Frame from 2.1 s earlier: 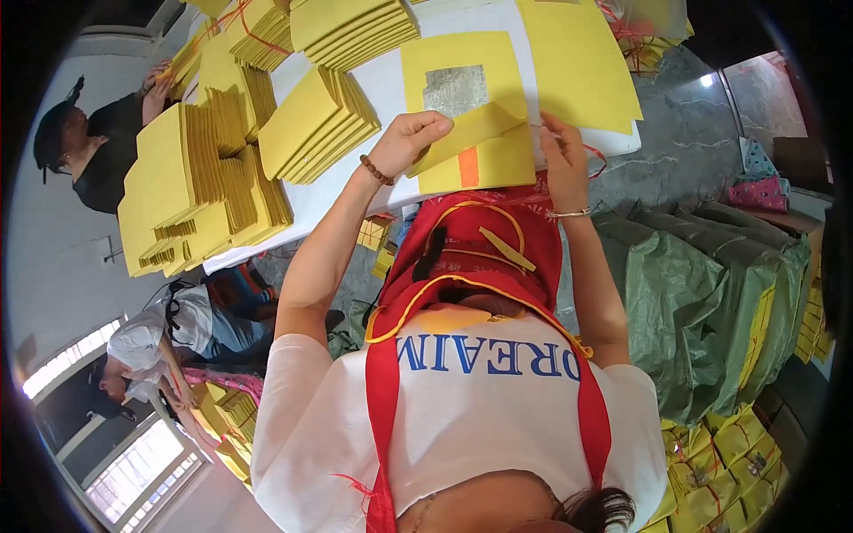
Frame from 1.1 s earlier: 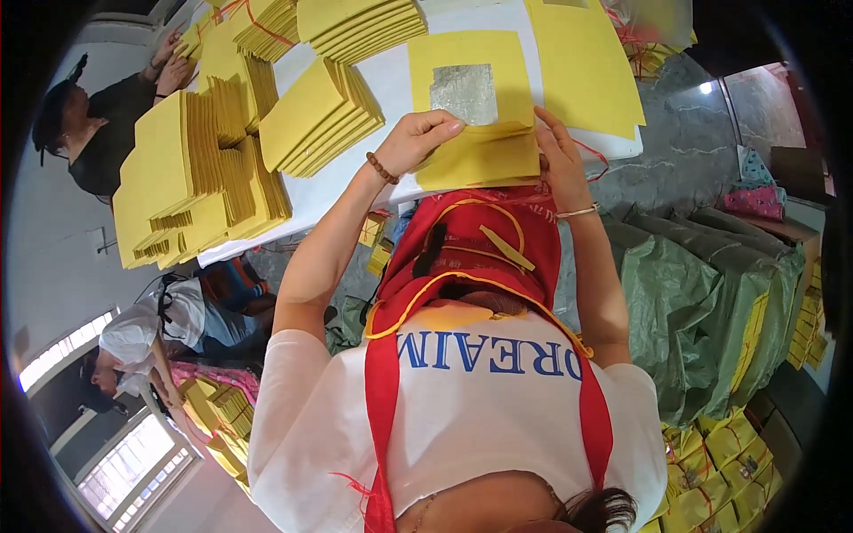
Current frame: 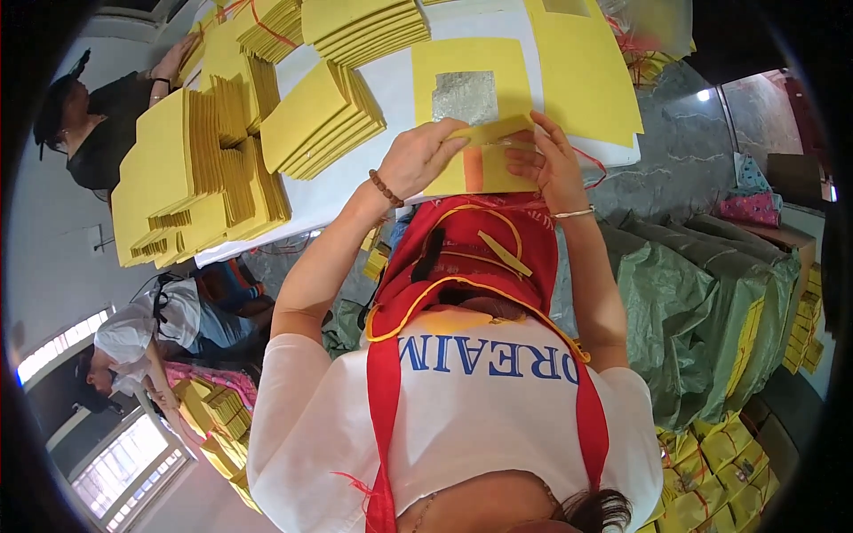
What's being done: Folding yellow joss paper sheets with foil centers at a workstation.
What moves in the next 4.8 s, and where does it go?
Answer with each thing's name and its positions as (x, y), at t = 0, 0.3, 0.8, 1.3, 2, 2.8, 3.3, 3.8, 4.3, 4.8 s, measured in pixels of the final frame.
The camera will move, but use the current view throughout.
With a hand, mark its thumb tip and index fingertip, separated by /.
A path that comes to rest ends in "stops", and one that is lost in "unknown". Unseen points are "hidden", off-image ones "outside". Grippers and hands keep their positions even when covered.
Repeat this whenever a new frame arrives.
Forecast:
left hand: (463, 143)/(466, 133) (463, 156)/(462, 144) (484, 111)/(485, 108) (484, 113)/(487, 109) (482, 115)/(486, 108) (492, 114)/(481, 91) (481, 109)/(475, 90) (489, 114)/(484, 98) (486, 113)/(482, 98) (480, 113)/(477, 94)
right hand: (538, 133)/(532, 114) (534, 122)/(524, 109) (488, 147)/(498, 117) stops

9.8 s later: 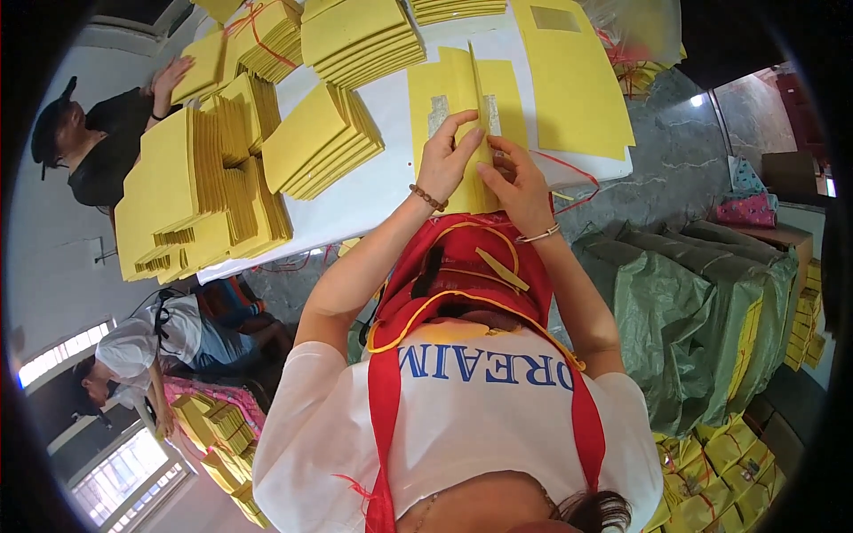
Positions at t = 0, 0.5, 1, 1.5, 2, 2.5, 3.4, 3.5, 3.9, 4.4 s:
left hand: (475, 129)/(474, 114) (474, 129)/(472, 116) (467, 134)/(464, 127) (476, 129)/(475, 121) (475, 129)/(473, 122) (463, 129)/(461, 119) (473, 128)/(472, 118) (471, 128)/(471, 118) (457, 131)/(458, 130) (475, 129)/(456, 93)

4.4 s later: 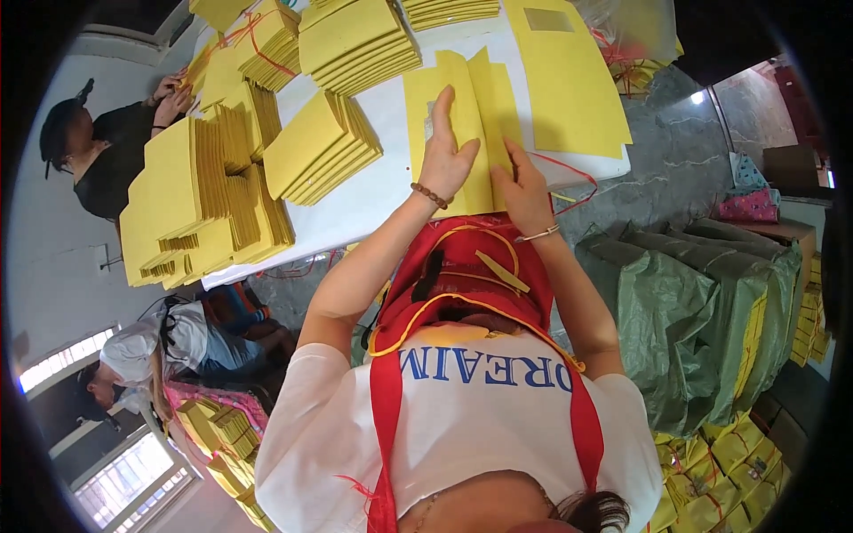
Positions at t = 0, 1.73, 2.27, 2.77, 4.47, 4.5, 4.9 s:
bunch of yellow joss paper sheets with foil centers: (465, 128) (423, 132) (468, 146) (470, 162) (465, 145) stops
single yellow joss paper sheet with foil center: (493, 113) (570, 87) stops
left hand: (470, 131)/(450, 97) (425, 144)/(391, 84) (461, 145)/(439, 114) (417, 173)/(420, 131) (430, 167)/(404, 140) stops
right hand: (493, 169)/(500, 140) (487, 139)/(477, 120) (495, 141)/(479, 137) (520, 163)/(505, 142) (502, 167)/(516, 131) stops

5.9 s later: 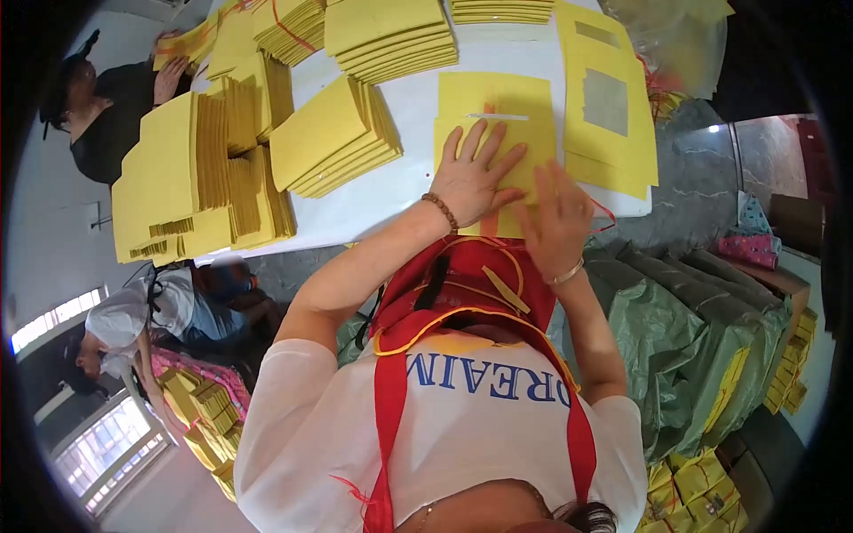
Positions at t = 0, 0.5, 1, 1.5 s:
bunch of yellow joss paper sheets with foil centers: (493, 157) (497, 155) (426, 113) (329, 120)
left hand: (518, 194)/(523, 148) (498, 205)/(518, 171) (395, 153)/(408, 111) (322, 152)/(330, 121)
right hand: (519, 207)/(541, 168) (542, 201)/(542, 170) (587, 172)/(578, 150) (431, 194)/(421, 174)

